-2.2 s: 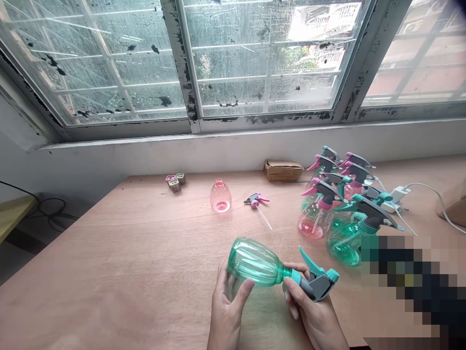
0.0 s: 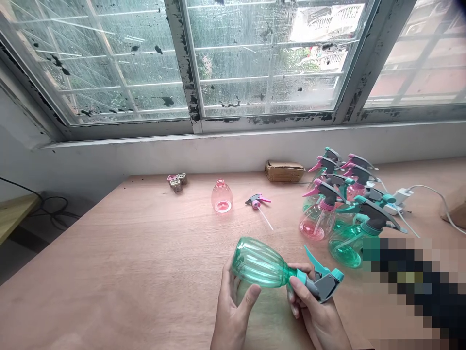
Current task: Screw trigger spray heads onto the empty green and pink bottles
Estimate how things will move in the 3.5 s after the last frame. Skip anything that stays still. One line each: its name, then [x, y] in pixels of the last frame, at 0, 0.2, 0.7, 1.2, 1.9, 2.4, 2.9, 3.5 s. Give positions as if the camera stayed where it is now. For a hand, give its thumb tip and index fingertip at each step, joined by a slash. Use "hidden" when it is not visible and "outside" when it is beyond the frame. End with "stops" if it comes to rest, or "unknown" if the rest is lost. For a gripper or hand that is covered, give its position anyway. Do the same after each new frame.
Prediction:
translucent green bottle: [260, 263] [256, 268] [263, 262] [259, 268] [258, 266] [260, 266] [248, 273] [260, 263]
teal and grey trigger spray head: [323, 282] [320, 286] [325, 282] [327, 291] [325, 291] [323, 284] [311, 295] [324, 283]
left hand: [254, 278]/[241, 253] [246, 271]/[239, 257] [257, 277]/[247, 250] [256, 277]/[244, 255] [257, 280]/[243, 257] [263, 285]/[247, 257] [245, 275]/[227, 255] [262, 282]/[243, 254]
right hand: [291, 275]/[290, 269] [287, 281]/[287, 272] [293, 274]/[292, 269] [291, 283]/[290, 273] [289, 284]/[290, 273] [291, 279]/[290, 272] [280, 290]/[281, 277] [291, 279]/[292, 277]

